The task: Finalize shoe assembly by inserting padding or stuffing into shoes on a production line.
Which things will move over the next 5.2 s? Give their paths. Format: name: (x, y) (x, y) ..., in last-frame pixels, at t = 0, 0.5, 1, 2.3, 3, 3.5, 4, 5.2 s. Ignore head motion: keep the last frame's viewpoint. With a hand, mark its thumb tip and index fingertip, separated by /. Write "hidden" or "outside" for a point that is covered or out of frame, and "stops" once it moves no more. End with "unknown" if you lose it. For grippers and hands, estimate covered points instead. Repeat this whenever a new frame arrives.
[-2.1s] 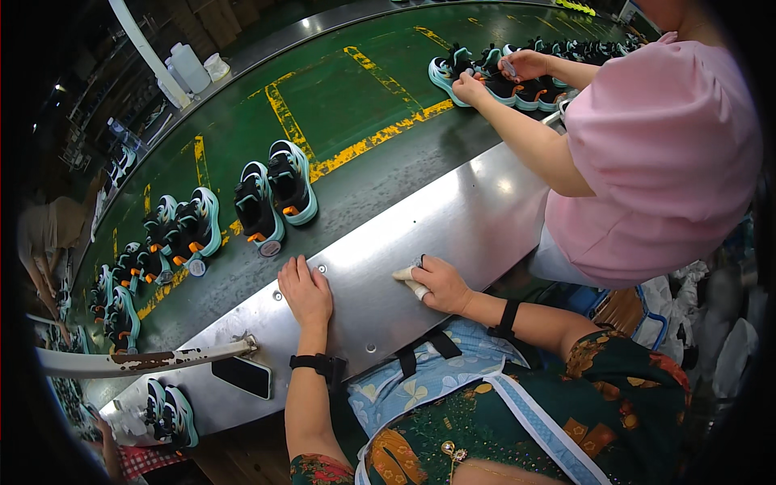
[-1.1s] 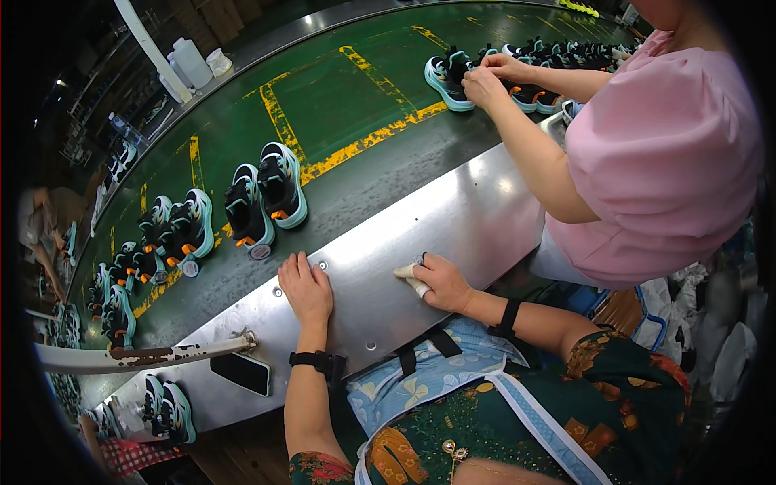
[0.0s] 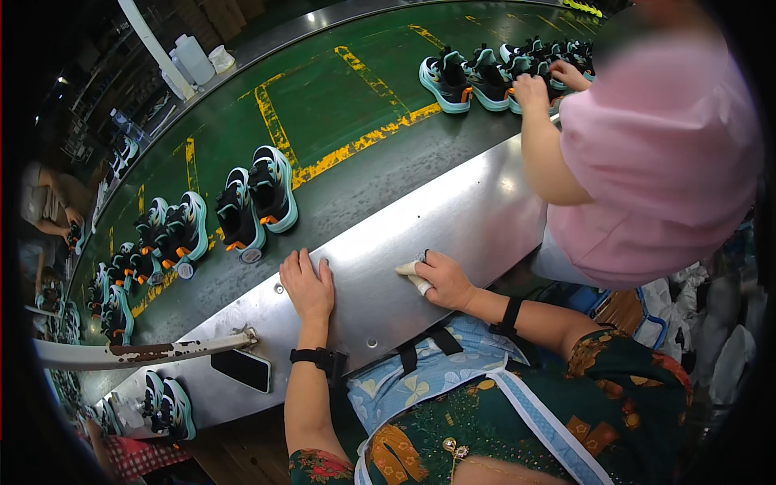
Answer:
black and mint sneaker (left shoe): (445, 84) (445, 84) (445, 84) (362, 212) (390, 242) (394, 237) stops
black and mint sneaker (right shoe): (487, 81) (487, 81) (487, 81) (427, 195) (435, 258) (443, 260) (443, 259) (449, 255)
left hand: (323, 263)/(303, 251) (376, 231)/(356, 219) (379, 222)/(360, 209) (401, 218)/(375, 201) (454, 296)/(455, 286) (417, 276)/(429, 269) (448, 267)/(456, 277) (458, 272)/(469, 278)
right hand: (416, 280)/(408, 271) (470, 244)/(461, 234) (486, 121)/(481, 108) (463, 214)/(443, 204) (458, 256)/(419, 253) (472, 251)/(444, 251) (467, 263)/(435, 257) (457, 260)/(448, 245)

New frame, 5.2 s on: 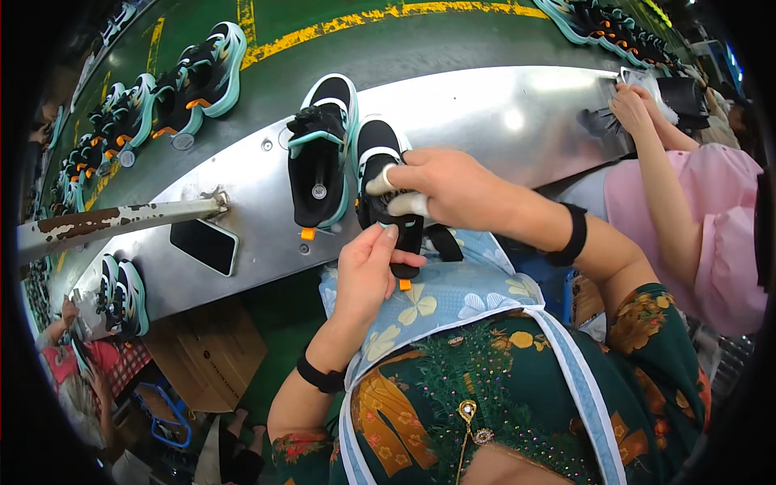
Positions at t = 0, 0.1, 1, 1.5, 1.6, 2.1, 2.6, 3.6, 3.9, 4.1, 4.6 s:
black and mint sneaker (right shoe): (387, 194) (385, 194) (394, 197) (396, 197) (395, 196) (397, 193) (398, 195) (455, 221) (469, 227) (475, 202) (489, 134)
left hand: (392, 225)/(408, 234) (393, 224)/(407, 233) (385, 219)/(406, 227) (275, 211)/(282, 195) (320, 221)/(333, 213) (385, 205)/(409, 214) (386, 207)/(407, 218) (201, 230)/(224, 131) (140, 384)/(101, 253) (83, 398)/(35, 257) (291, 117)/(283, 50)
right hand: (393, 211)/(385, 184) (390, 210)/(381, 182) (404, 212)/(388, 186) (421, 210)/(402, 150) (417, 230)/(394, 170) (398, 213)/(385, 197) (430, 209)/(388, 189) (475, 166)/(436, 150) (502, 267)/(468, 257) (499, 232)/(461, 221) (529, 153)/(490, 130)

